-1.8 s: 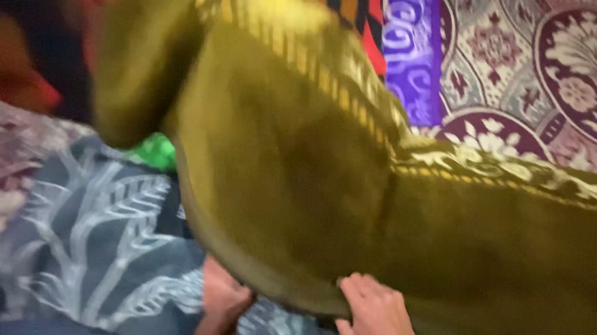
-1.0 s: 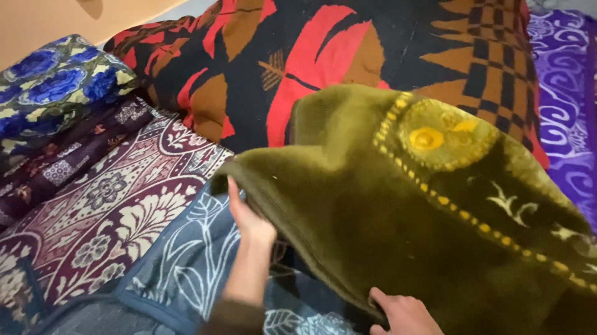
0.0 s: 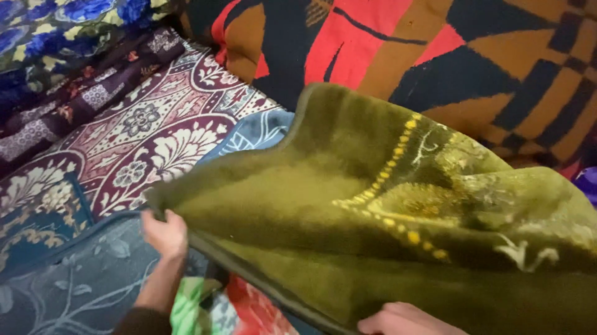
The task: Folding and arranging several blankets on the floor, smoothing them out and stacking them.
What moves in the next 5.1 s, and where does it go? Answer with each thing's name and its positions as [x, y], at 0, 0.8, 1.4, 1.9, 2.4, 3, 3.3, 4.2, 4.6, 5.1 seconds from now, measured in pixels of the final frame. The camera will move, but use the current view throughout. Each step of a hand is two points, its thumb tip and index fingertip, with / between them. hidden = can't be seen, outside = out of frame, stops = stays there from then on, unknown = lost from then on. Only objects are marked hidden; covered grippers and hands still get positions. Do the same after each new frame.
olive green blanket with gold border: [410, 223] [383, 176] [375, 179] [385, 175] [397, 181] [397, 181] [543, 330] [458, 243] [408, 218] [464, 304]
left hand: [172, 217]/[157, 215] [294, 139]/[281, 136] [267, 137]/[252, 138] [293, 92]/[288, 95] [295, 178]/[290, 158] [343, 273]/[338, 259] outside [247, 245]/[240, 242] [198, 215]/[193, 221] [288, 264]/[281, 246]
right hand: outside [328, 218]/[338, 183] [329, 196]/[340, 172] [326, 193]/[338, 166] [330, 186]/[341, 161] outside outside outside/[348, 323] outside/[315, 328] outside

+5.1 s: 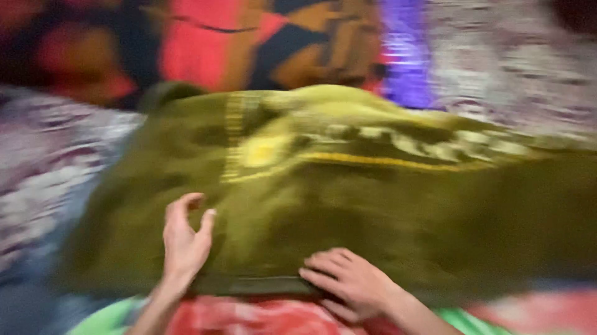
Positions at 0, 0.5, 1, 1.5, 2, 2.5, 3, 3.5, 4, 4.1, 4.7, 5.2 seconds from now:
olive green blanket with gold border: [354, 191] [449, 202] [522, 193] outside outside outside outside outside outside outside outside outside
left hand: [214, 222]/[202, 208] [414, 297]/[420, 283] [535, 221]/[532, 210] [547, 219]/[552, 194] outside outside outside outside outside outside outside outside
right hand: [328, 301]/[304, 272] [524, 311]/[530, 304] outside outside outside outside outside outside outside outside outside outside

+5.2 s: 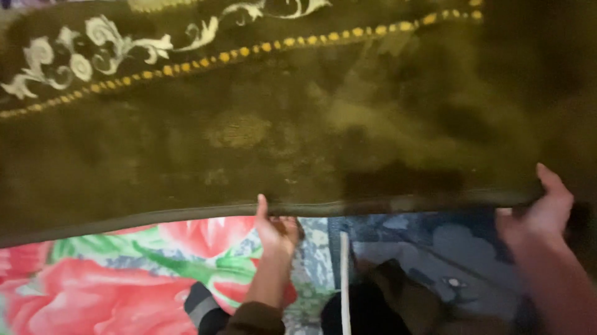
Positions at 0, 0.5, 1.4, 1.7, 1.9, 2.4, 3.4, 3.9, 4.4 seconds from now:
olive green blanket with gold border: [261, 121] [248, 113] hidden outside hidden outside outside outside outside
grey-blue blanket with red flowers: [224, 274] [253, 280] outside outside outside [103, 311] [103, 311] outside outside
left hand: [260, 200]/[271, 191] [190, 188]/[198, 175] unknown
right hand: [535, 169]/[528, 158] outside outside unknown

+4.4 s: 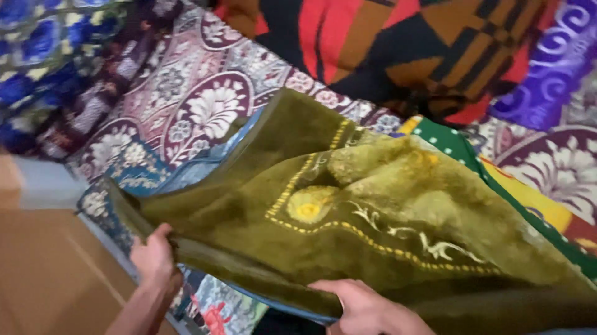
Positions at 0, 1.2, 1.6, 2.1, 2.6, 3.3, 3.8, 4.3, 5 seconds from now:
olive green blanket with gold border: [373, 223] [386, 88] [365, 98] [356, 87] [386, 162] outside outside outside outside
grey-blue blanket with red flowers: [233, 302] [330, 173] [334, 170] [327, 167] [343, 243] [381, 195] [359, 259] [359, 259] outside
left hand: [167, 226]/[156, 221] [233, 123]/[232, 124] [256, 144]/[260, 157] [253, 109]/[245, 118] [184, 189]/[175, 195] [280, 32]/[276, 45] [422, 216]/[433, 203] [544, 321]/[573, 311] outside
right hand: [331, 328]/[307, 289] [430, 255]/[437, 254] [402, 217]/[401, 212] [396, 218]/[420, 210] [467, 296]/[470, 299] [513, 132]/[509, 129] outside outside outside

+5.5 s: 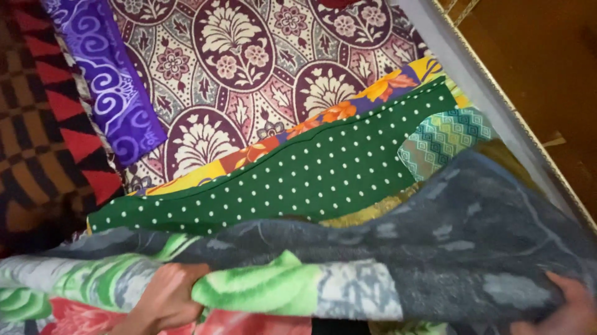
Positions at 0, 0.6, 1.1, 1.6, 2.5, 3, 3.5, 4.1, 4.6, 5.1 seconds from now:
olive green blanket with gold border: [373, 212] [402, 131] stops
grey-blue blanket with red flowers: [298, 284] [339, 230] [339, 230] [339, 230] [339, 230] [339, 230] [454, 211] [461, 234] [450, 237] [408, 233]
left hand: [197, 298]/[199, 292] [265, 128]/[251, 107] [210, 172]/[215, 172] [249, 77]/[260, 77] [424, 134]/[430, 137] [459, 179]/[459, 184] [467, 229]/[473, 220] [481, 262]/[488, 240] [474, 261]/[488, 242] [467, 260]/[485, 243]
right hand: [520, 321]/[546, 273] [356, 100]/[375, 67] [349, 145]/[352, 143] [351, 80]/[359, 73] [496, 193]/[502, 200] [515, 270]/[511, 277] [526, 276]/[524, 292] [550, 319]/[548, 323] [530, 327]/outside outside

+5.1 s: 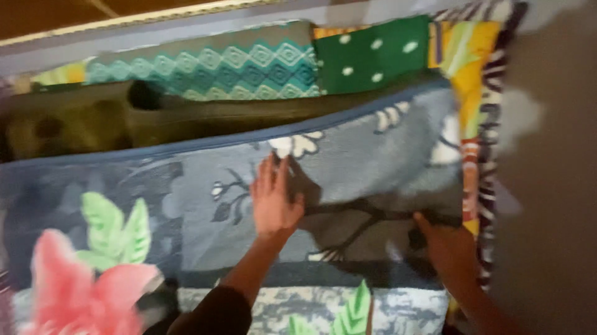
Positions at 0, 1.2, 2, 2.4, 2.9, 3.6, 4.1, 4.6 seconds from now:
olive green blanket with gold border: [168, 121] [182, 130] [215, 119] [220, 118] [231, 125] stops
grey-blue blanket with red flowers: [252, 233] [220, 182] [220, 182] [220, 182] [220, 182] [288, 195] [304, 206] [275, 238]
left hand: [298, 197]/[284, 158] [229, 136]/[210, 116] [211, 88]/[191, 95] [223, 104]/[191, 64] [199, 163]/[181, 135] [297, 156]/[292, 116] [290, 156]/[292, 107] [300, 181]/[287, 140]
right hand: [433, 234]/[429, 230] [356, 111]/[374, 101] [379, 65]/[390, 54] [367, 95]/[375, 62] [347, 63]/[356, 49] [478, 84]/[486, 102] [487, 107]/[520, 109] [429, 242]/[477, 238]

